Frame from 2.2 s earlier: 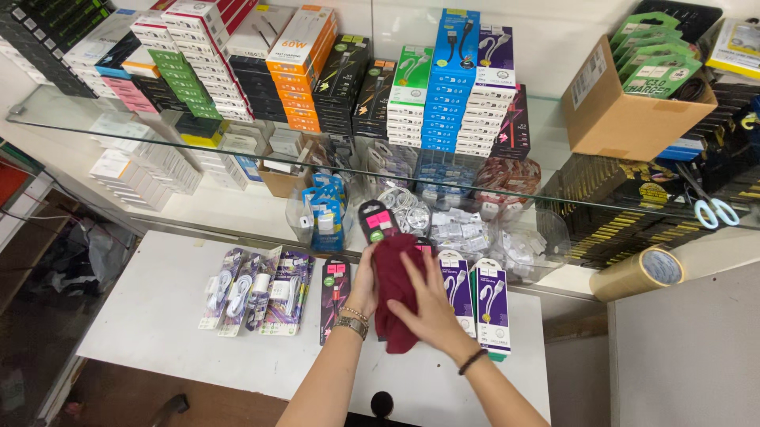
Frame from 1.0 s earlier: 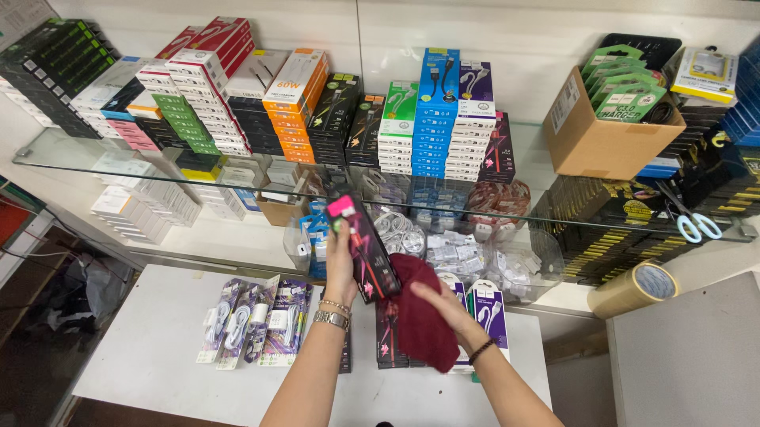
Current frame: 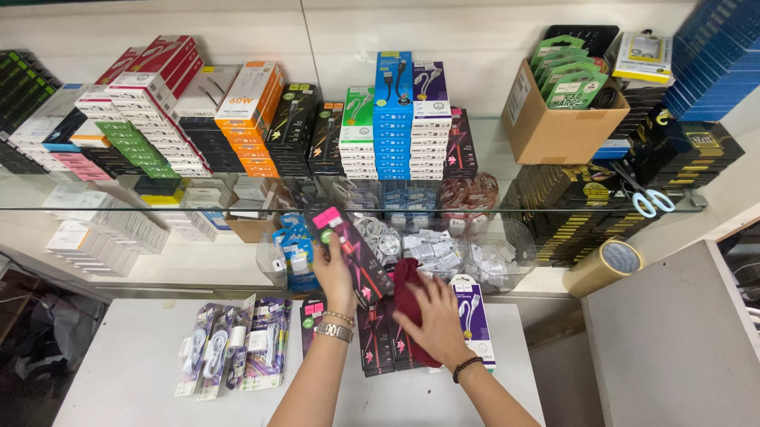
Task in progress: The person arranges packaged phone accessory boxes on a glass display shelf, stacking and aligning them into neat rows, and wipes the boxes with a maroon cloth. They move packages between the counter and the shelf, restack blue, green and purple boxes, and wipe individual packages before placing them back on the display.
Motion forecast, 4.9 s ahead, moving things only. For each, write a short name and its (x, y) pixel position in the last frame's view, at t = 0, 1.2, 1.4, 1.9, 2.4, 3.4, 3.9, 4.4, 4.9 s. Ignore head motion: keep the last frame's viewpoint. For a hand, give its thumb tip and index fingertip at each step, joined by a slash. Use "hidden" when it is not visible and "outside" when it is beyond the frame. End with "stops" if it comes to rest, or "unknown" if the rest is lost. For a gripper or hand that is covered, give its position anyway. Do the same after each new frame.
maroon cloth: (411, 308) (423, 321) (421, 324) (431, 311) (375, 311) (402, 280) (377, 263) (399, 318) (418, 333)
black and pink cable box: (351, 254) (461, 134) stops
black and pink cable box: (311, 323) (311, 323) (311, 323) (319, 338) (372, 270) (368, 246) (350, 240) (350, 258) (416, 239)
left hand: (332, 235)/(339, 236) (396, 213)/(393, 199) (346, 252)/(341, 247) (338, 327)/(293, 310) (357, 257)/(376, 250) (366, 226)/(362, 214) (341, 230)/(366, 228) (311, 226)/(337, 219) (387, 199)/(406, 198)
right hand: (402, 315)/(413, 287) (442, 216)/(451, 198) (405, 334)/(411, 273) (429, 308)/(430, 274) (368, 306)/(375, 265) (390, 259)/(386, 258) (364, 280)/(372, 241) (383, 285)/(393, 263) (434, 262)/(437, 230)

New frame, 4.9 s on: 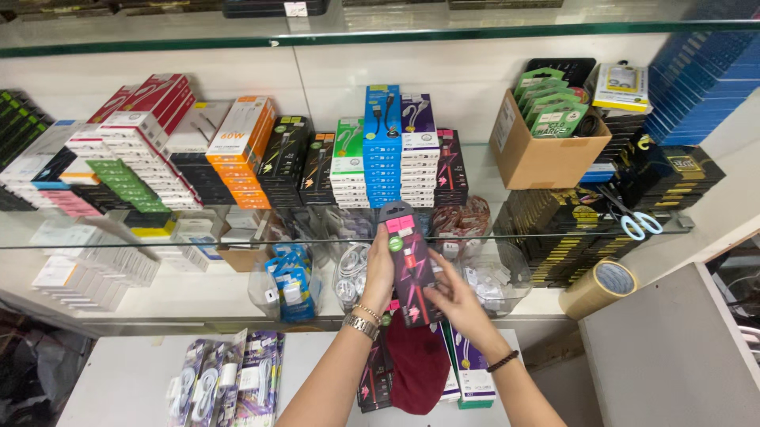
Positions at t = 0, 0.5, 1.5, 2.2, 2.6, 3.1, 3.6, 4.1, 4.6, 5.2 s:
maroon cloth: (417, 365) (417, 365) (432, 352) (442, 273) (433, 277) (399, 291) (422, 354) (422, 354) (422, 354) (419, 345)
black and pink cable box: (410, 267) (449, 167) (453, 153) (453, 153) (453, 153) (453, 153) (453, 153) hidden hidden hidden
black and pink cable box: (373, 377) (373, 377) (371, 355) (392, 325) (385, 307) (364, 275) (397, 285) (450, 165) (453, 147) (453, 147)
black and pink cable box: hidden hidden hidden (375, 373) (375, 373) (375, 373) (375, 373) (375, 373) (375, 373) (371, 357)
left hand: (380, 226)/(400, 223) (424, 234)/(423, 190) (402, 328)/(374, 322) (403, 300)/(401, 307) (395, 299)/(386, 292) (359, 261)/(369, 257) (389, 256)/(388, 251) (427, 212)/(425, 163) (415, 211)/(428, 167) (379, 311)/(371, 308)
right hand: (429, 287)/(431, 254) (450, 192)/(464, 171) (436, 338)/(440, 312) (434, 260)/(453, 243) (429, 260)/(431, 248) (389, 291)/(398, 261) (417, 298)/(421, 274) (461, 176)/(484, 155) (456, 176)/(470, 155) (420, 344)/(425, 309)

